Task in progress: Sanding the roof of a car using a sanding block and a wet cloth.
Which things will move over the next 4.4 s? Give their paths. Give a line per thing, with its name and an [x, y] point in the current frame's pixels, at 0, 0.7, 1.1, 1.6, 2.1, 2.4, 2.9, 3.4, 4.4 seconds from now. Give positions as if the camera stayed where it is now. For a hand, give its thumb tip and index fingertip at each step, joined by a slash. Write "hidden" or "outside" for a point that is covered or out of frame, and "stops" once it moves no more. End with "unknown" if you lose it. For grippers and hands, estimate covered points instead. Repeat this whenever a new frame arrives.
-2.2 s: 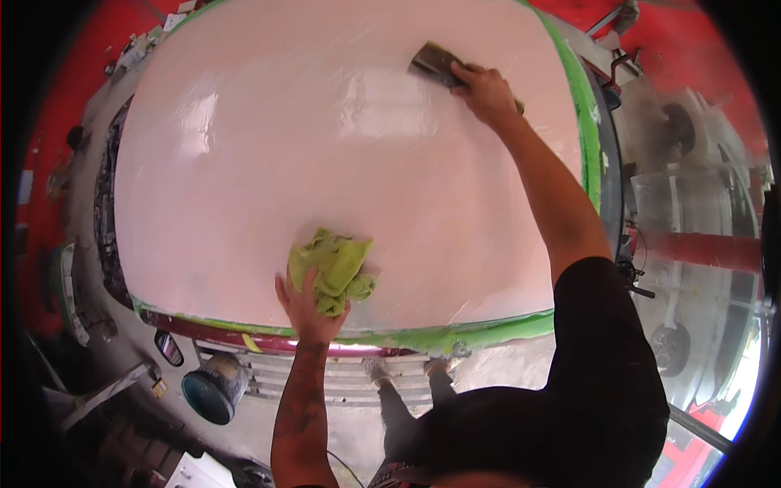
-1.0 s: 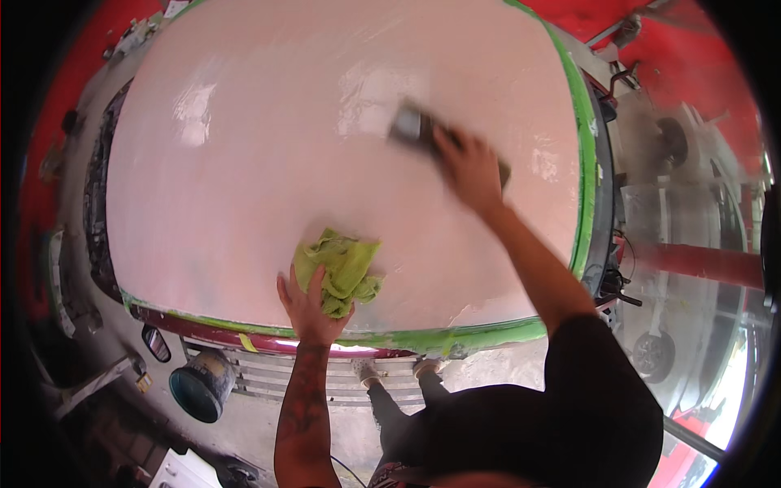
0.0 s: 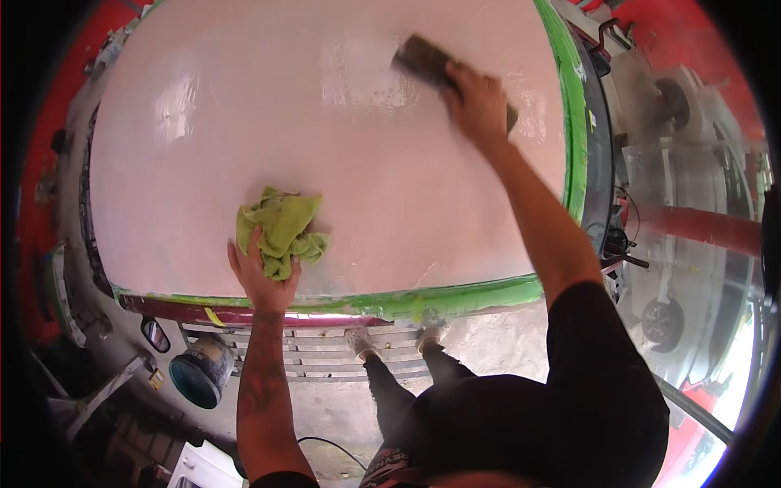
dark sanding block with sandpaper: [454, 83] [446, 246] [424, 221] [422, 253] [442, 262] [381, 258] [390, 257] [374, 262] [357, 150]
green cloth: [281, 229] [282, 223] [268, 226] [272, 222] [276, 219] [280, 217] [280, 218] [280, 219] [250, 214]
left hand: [295, 258]/[258, 227] [295, 247]/[258, 219] [283, 242]/[249, 224] [289, 238]/[250, 218] [289, 236]/[253, 215] [297, 237]/[260, 212] [293, 235]/[257, 212] [292, 234]/[257, 212] [271, 233]/[229, 216]
right hand: [446, 103]/[450, 77] [452, 249]/[433, 228] [442, 238]/[419, 227] [443, 268]/[412, 264] [451, 278]/[427, 277] [407, 278]/[379, 274] [416, 274]/[384, 274] [399, 278]/[369, 278] [370, 172]/[338, 160]

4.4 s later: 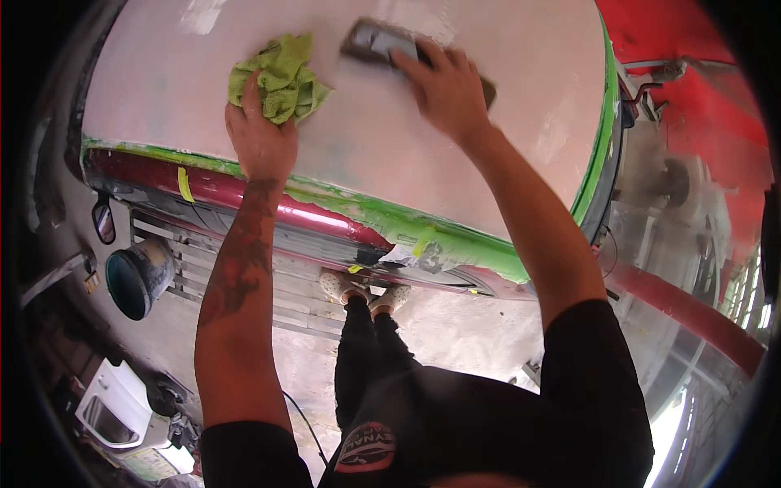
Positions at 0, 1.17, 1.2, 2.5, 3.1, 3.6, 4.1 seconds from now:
dark sanding block with sandpaper: [419, 62] [471, 44] [462, 58] [419, 45] [416, 108] [418, 111] [421, 113]
left hand: [287, 113]/[257, 70] [291, 122]/[260, 82] stops
right hand: [418, 88]/[397, 62] [463, 60]/[477, 36] [452, 79]/[466, 53] [419, 85]/[423, 50] [430, 143]/[429, 104] stops

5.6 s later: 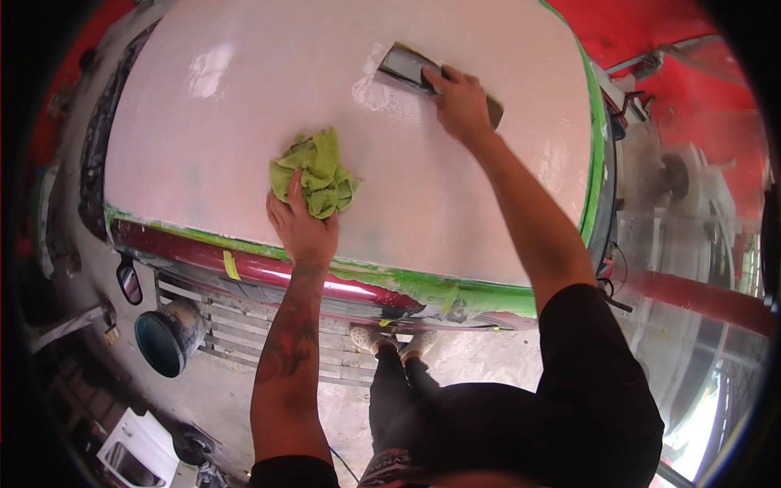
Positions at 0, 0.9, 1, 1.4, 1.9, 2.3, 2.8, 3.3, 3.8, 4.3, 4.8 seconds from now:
dark sanding block with sandpaper: [441, 85] [455, 113] [461, 89] [474, 145] [454, 158] [491, 93] [493, 97] [456, 73] [425, 49] [414, 46] [432, 75]
green cloth: [312, 174] [312, 179] [309, 178] [308, 181] [298, 182] [305, 180] [307, 180] [312, 180] [317, 183] [314, 187] [314, 191]
left hand: [330, 207]/[296, 170] [320, 210]/[289, 174] [319, 209]/[288, 174] [313, 214]/[282, 178] [308, 211]/[275, 178] [316, 209]/[283, 176] [315, 210]/[284, 177] [323, 213]/[288, 177] [328, 217]/[294, 179] [331, 220]/[296, 183] [330, 223]/[296, 186]
right hand: [439, 112]/[423, 87] [446, 133]/[447, 103] [451, 97]/[457, 73] [462, 162]/[467, 133] [457, 186]/[452, 156] [479, 120]/[481, 96] [482, 125]/[486, 98] [451, 101]/[447, 77] [424, 70]/[418, 46] [418, 66]/[409, 43] [441, 94]/[433, 70]

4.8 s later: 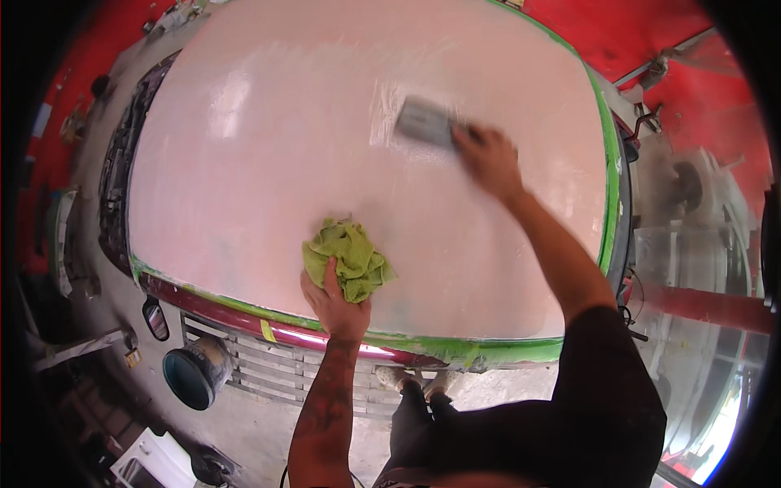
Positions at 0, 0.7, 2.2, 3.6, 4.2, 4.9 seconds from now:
dark sanding block with sandpaper: [454, 135] [504, 100] [498, 106] [416, 191] [382, 179] [399, 173]
green cloth: [347, 259] [352, 255] [343, 261] [336, 263] [330, 262] [368, 263]
left hand: [362, 287]/[329, 257] [358, 286]/[323, 257] [354, 287]/[318, 261] [363, 290]/[329, 258] [334, 277]/[303, 253] [398, 210]/[377, 181]
right hand: [464, 154]/[455, 131] [497, 120]/[499, 100] [503, 129]/[497, 107] [439, 207]/[415, 186] [409, 201]/[427, 172] [560, 285]/[576, 286]

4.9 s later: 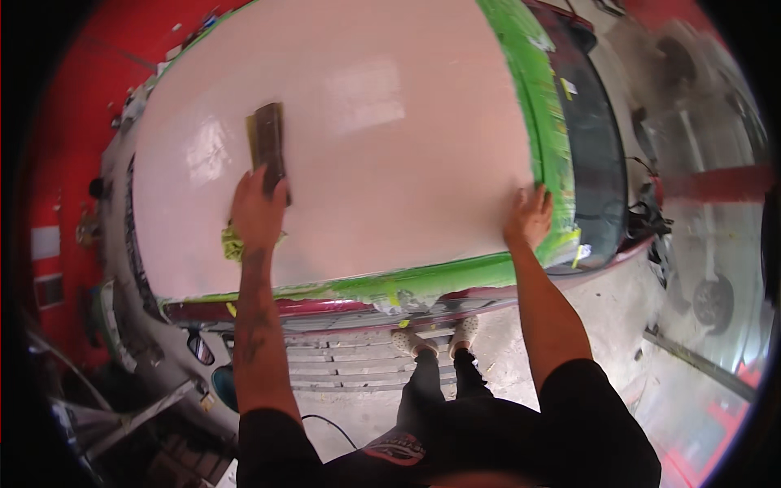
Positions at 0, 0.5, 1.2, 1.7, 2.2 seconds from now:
dark sanding block with sandpaper: [270, 156] [267, 163] [266, 166] [286, 101] [294, 77]
left hand: [280, 184]/[258, 170] [277, 155]/[253, 149] [287, 161]/[271, 157] [300, 109]/[290, 93] [308, 93]/[299, 74]
right hand: [516, 192]/[543, 187] [515, 197]/[542, 191] [513, 197]/[540, 191] [506, 201]/[535, 195] [501, 203]/[531, 195]

